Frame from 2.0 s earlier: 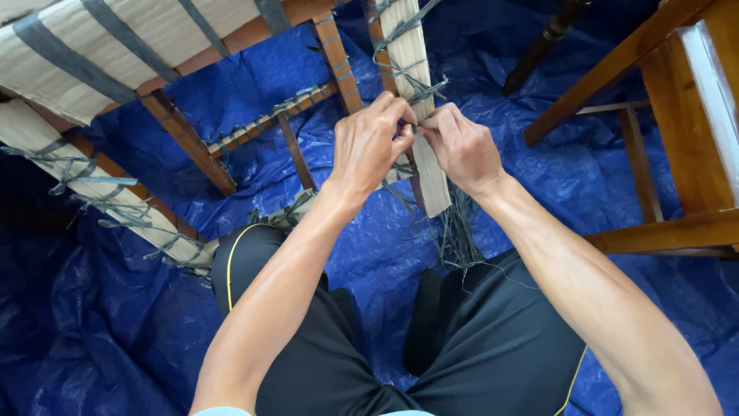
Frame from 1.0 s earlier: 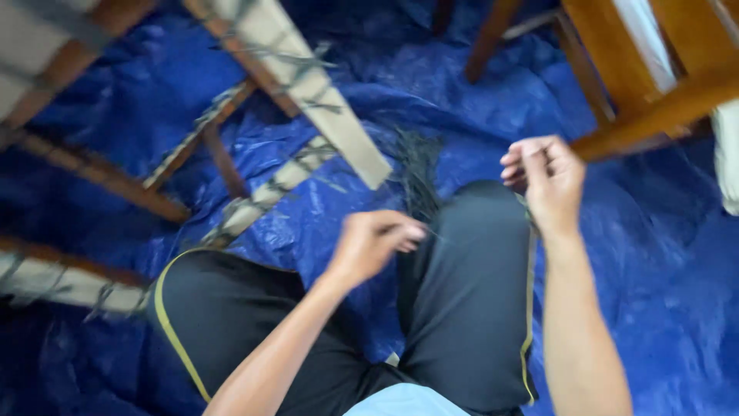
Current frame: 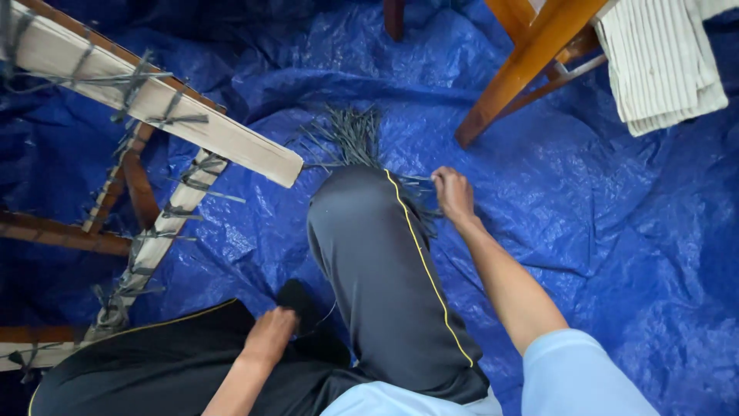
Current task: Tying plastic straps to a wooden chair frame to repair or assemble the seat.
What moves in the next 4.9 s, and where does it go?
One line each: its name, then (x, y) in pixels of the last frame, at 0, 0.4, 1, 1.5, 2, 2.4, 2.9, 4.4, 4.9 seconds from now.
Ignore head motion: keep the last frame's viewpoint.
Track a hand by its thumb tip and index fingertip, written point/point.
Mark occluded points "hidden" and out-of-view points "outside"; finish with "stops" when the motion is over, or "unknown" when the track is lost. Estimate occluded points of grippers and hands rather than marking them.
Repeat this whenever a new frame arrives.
grey plastic strap: (420, 179) (471, 149) (402, 101) (277, 58) (228, 104) (225, 110) (236, 140) (175, 189) (188, 186)
left hand: (285, 324)/(289, 325) (301, 314)/(300, 318) (270, 304)/(270, 288) (135, 159)/(142, 150) (209, 129)/(213, 130) (216, 133)/(231, 133) (163, 180)/(160, 181) (190, 194)/(177, 186) (211, 199)/(187, 197)
right hand: (436, 177)/(435, 174) (492, 146)/(483, 146) (426, 62)/(415, 62) (284, 54)/(275, 49) (221, 104)/(213, 105) (216, 112)/(208, 112) (257, 133)/(258, 134) (190, 170)/(189, 168) (194, 173)/(189, 169)

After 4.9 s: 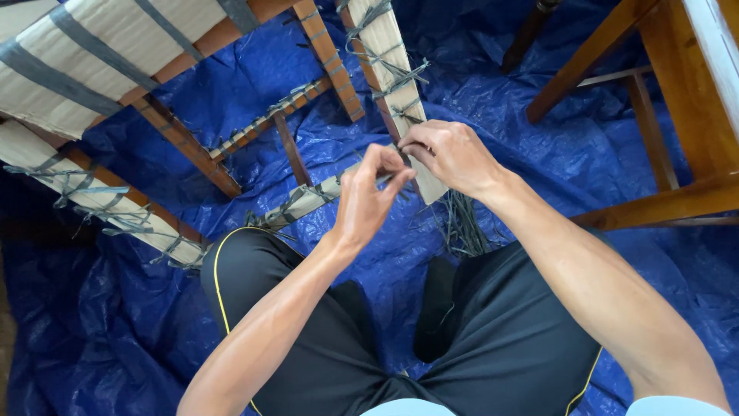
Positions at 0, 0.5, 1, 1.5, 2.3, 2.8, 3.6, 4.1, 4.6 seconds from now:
grey plastic strap: (400, 155) (397, 144) (404, 148) (412, 146) (415, 137) (413, 135) (403, 140) (396, 141) (405, 136)
left hand: (412, 174)/(397, 163) (382, 126)/(388, 120) (398, 144)/(397, 143) (405, 136)/(410, 149) (379, 133)/(378, 139) (391, 140)/(380, 142) (399, 145)/(391, 140) (383, 146)/(372, 143) (407, 141)/(399, 137)
right hand: (408, 147)/(406, 142) (408, 151)/(413, 149) (417, 151)/(417, 144) (419, 151)/(421, 146) (434, 137)/(436, 139) (430, 134)/(435, 133) (409, 146)/(412, 137) (410, 139)/(410, 135) (409, 139)/(407, 133)

